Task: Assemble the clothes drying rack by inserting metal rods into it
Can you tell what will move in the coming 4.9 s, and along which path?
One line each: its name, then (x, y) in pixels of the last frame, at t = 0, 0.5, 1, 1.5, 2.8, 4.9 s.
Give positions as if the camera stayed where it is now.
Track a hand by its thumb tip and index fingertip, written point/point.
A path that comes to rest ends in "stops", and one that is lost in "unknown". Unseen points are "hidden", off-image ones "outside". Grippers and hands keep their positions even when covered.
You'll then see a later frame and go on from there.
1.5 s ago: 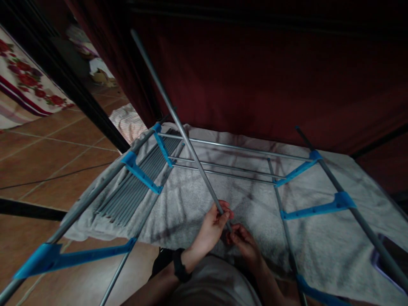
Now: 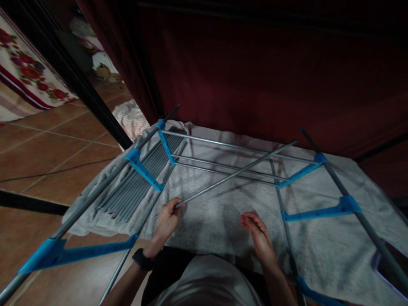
gray metal rod: (226, 178) (218, 205) (218, 208) (223, 205) (224, 202) (215, 211)
left hand: (183, 206)/(184, 207) (171, 213)/(182, 208) (173, 212)/(184, 209) (178, 206)/(186, 205) (170, 201)/(172, 195) (159, 195)/(155, 198)
right hand: (247, 219)/(245, 216) (254, 218)/(254, 212) unknown

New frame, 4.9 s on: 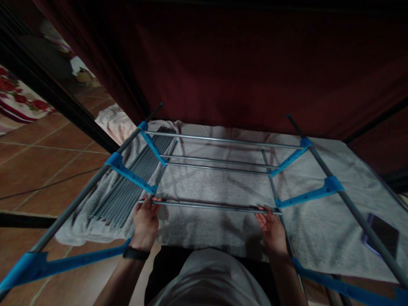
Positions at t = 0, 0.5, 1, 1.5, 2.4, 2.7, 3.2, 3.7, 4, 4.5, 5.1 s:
gray metal rod: (210, 207) (216, 206) (216, 204) (217, 201) (218, 197) (215, 195) (211, 191) (208, 188) (208, 188) (209, 191) (211, 194)
left hand: (152, 197)/(148, 200) (163, 194)/(161, 196) (179, 191)/(176, 193) (189, 188)/(185, 190) (192, 183)/(188, 183) (197, 183)/(192, 183) (201, 182)/(196, 180) (203, 181)/(198, 179) (204, 181)/(199, 178) (195, 179)/(190, 177) (184, 180)/(181, 180)

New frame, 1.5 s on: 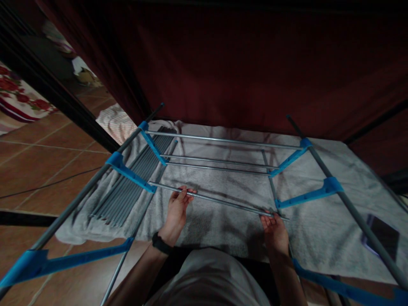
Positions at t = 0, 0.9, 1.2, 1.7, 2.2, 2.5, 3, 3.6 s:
gray metal rod: (217, 201) (218, 197) (215, 195) (211, 191) (207, 188) (207, 188) (209, 191) (211, 194)
left hand: (189, 187)/(185, 190) (191, 183)/(187, 183) (196, 183)/(192, 183) (200, 182)/(195, 180) (202, 181)/(198, 179) (203, 181)/(199, 178) (194, 179)/(190, 177) (184, 179)/(181, 179)
right hand: (274, 215)/(273, 213) (273, 215)/(273, 216) (270, 216)/(269, 215) (266, 214)/(265, 214) unknown

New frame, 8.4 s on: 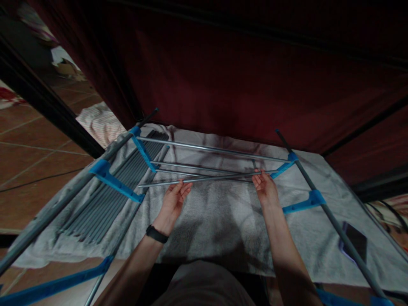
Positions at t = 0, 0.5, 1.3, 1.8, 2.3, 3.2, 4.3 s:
gray metal rod: (208, 178) (203, 172) (207, 166) (208, 164) (210, 163) (206, 160) (206, 160)
left hand: (184, 182)/(182, 183) (183, 169)/(180, 172) (183, 159)/(181, 166) (184, 156)/(181, 165) (185, 153)/(182, 162) (156, 161)/(147, 158) (148, 149)/(147, 145)
right hand: (260, 171)/(264, 176) (262, 169)/(264, 172) (274, 176)/(284, 171) (273, 176)/(284, 171) (266, 183)/(277, 173) (211, 165)/(203, 160) (162, 154)/(157, 151)

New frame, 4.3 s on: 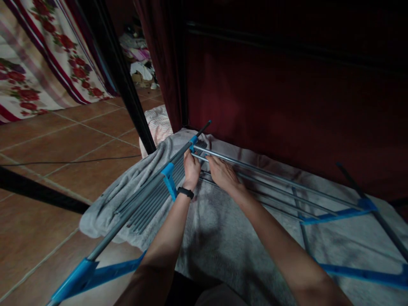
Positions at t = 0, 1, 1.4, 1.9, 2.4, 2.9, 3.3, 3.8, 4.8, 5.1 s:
right hand: (211, 163)/(204, 159) (191, 156)/(194, 158) (189, 156)/(194, 156) (189, 155)/(193, 158) (188, 156)/(192, 159) (194, 157)/(193, 158) (195, 160)/(194, 162) (196, 161)/(193, 162) (199, 163)/(201, 165) (199, 164)/(199, 163)

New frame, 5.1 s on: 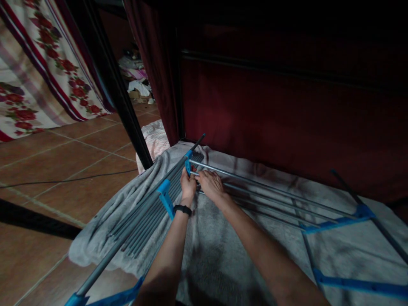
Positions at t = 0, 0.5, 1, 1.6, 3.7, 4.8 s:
gray metal rod: (253, 194) (264, 196) stops
left hand: (194, 173)/(193, 169) (233, 187)/(236, 176) (258, 184)/(264, 185) (257, 183)/(262, 182) (257, 185)/(255, 182) (183, 159)/(184, 154)
right hand: (197, 178)/(197, 176) (319, 219)/(310, 203) (377, 229)/(364, 214) (369, 222)/(360, 212) (353, 212)/(348, 211) (293, 195)/(284, 187)

